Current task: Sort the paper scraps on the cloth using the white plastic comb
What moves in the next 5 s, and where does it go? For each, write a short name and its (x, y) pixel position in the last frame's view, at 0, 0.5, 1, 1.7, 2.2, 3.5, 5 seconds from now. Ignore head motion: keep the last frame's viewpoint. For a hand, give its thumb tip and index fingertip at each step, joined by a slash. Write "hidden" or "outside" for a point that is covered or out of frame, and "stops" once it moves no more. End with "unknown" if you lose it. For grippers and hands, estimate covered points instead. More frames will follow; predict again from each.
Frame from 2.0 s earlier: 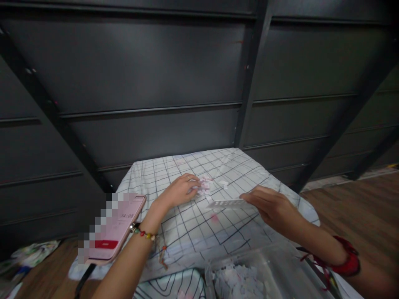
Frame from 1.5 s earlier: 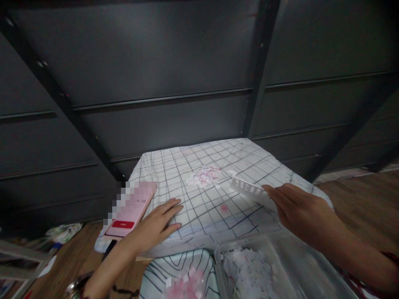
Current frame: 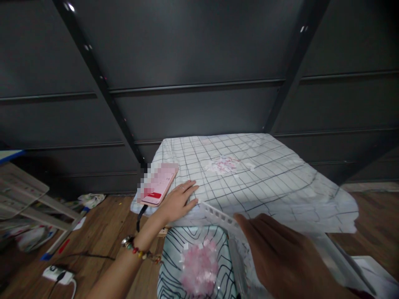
white plastic comb: (221, 221) (262, 183) (271, 171) (272, 153) (267, 158) (260, 164) (261, 164)
small bunch of white paper scraps: hidden hidden hidden (252, 162) (242, 171) (240, 179) (240, 179)
left hand: (196, 200)/(198, 187) (197, 200)/(198, 187) (196, 200)/(198, 188) (212, 182)/(207, 171) stops
right hand: (259, 236)/(233, 222) (287, 185)/(275, 179) (291, 166)/(281, 162) (292, 151)/(281, 148) (287, 155)/(277, 151) (288, 162)/(270, 159) (290, 162)/(270, 161)

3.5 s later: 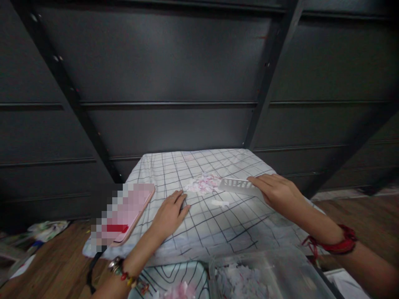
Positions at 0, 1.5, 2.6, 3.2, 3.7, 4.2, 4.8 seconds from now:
white plastic comb: (239, 187) (240, 188) (239, 192) (239, 194) (236, 198) (252, 203) (256, 203)
small bunch of white paper scraps: (220, 203) (220, 203) (220, 203) (220, 203) (220, 206) (221, 210) (221, 212)
right hand: (265, 185)/(249, 182) (267, 185)/(249, 184) (267, 188)/(249, 187) (266, 189)/(250, 188) (262, 192)/(246, 194) (289, 197)/(265, 194) (295, 198)/(269, 196)

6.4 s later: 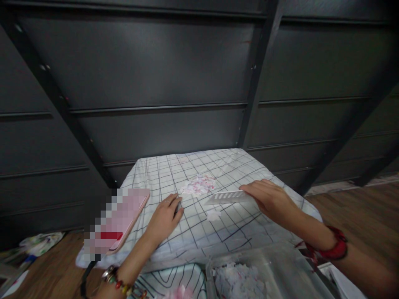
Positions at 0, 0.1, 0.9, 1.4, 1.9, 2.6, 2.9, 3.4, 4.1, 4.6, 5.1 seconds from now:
white plastic comb: (229, 199) (229, 198) (254, 205) (245, 200) (243, 193) (236, 197) (239, 202) (246, 215) (235, 182) (238, 188) (223, 213)
small bunch of white paper scraps: (214, 214) (214, 214) (219, 214) (218, 212) (219, 213) (219, 213) (220, 214) (231, 232) hidden hidden hidden
right hand: (255, 192)/(240, 193) (254, 191)/(241, 191) (284, 201)/(266, 198) (278, 197)/(256, 195) (273, 191)/(255, 188) (262, 192)/(247, 191) (255, 191)/(245, 193) (266, 200)/(256, 207) (256, 178)/(241, 175) (257, 181)/(246, 180) (250, 213)/(233, 209)

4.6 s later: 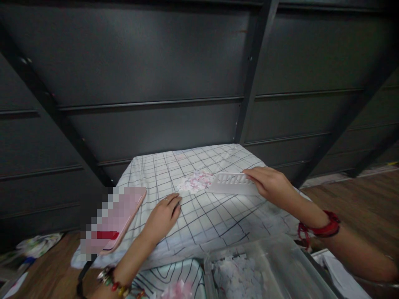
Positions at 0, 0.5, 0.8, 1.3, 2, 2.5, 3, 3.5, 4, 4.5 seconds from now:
white plastic comb: (234, 184) (219, 209) (223, 200) (193, 255) (228, 169) (224, 164) (219, 167) (218, 176) (221, 169) (225, 172)
left hand: (179, 205)/(182, 199) (177, 206)/(181, 200) (176, 208)/(178, 206) (161, 231)/(168, 215) (179, 198)/(177, 186) (178, 193)/(177, 183) stops
right hand: (253, 176)/(242, 175) (246, 208)/(229, 204) (248, 201)/(233, 197) (239, 252)/(204, 248) (242, 163)/(235, 162) (237, 158)/(229, 157) (232, 158)/(225, 159) (234, 167)/(223, 171) (237, 160)/(227, 161) (242, 162)/(229, 164)

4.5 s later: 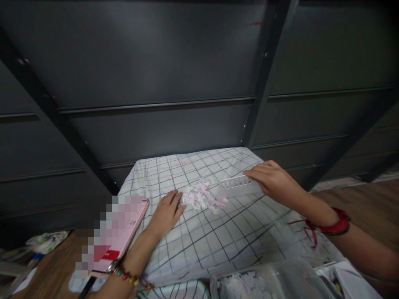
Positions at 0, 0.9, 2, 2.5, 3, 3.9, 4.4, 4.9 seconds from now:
white plastic comb: (237, 187) (248, 202) (262, 218) (274, 237) (215, 293) (258, 226) (259, 227) (257, 223)
pink paper scrap: (223, 201) (227, 213) (235, 225) (233, 242) (196, 294) hidden hidden hidden
left hand: (183, 205)/(182, 195) (183, 205)/(183, 196) (183, 205)/(182, 196) (184, 207)/(182, 196) (164, 244)/(167, 223) (179, 234)/(179, 218) stops
right hand: (257, 177)/(241, 178) (279, 195)/(255, 194) (296, 212)/(273, 209) (326, 253)/(289, 234) outside/(227, 288) (288, 231)/(272, 218) (286, 231)/(272, 220) (285, 222)/(270, 215)

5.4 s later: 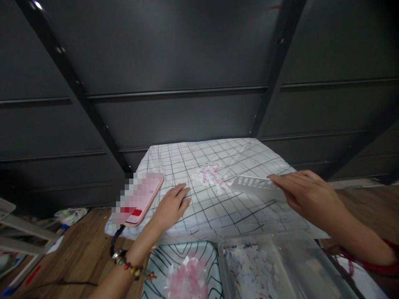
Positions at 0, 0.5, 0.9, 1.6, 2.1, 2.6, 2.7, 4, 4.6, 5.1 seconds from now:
white plastic comb: (257, 187) (251, 190) (257, 195) (247, 188) (250, 196) (249, 204) (251, 204) (255, 211) (255, 206) (259, 204)
right hand: (284, 187)/(267, 182) (280, 186)/(263, 184) (285, 192)/(270, 188) (275, 183)/(260, 181) (281, 192)/(263, 189) (281, 198)/(262, 195) (283, 199)/(263, 197) (294, 208)/(269, 204) (290, 203)/(267, 198) (291, 200)/(272, 196)

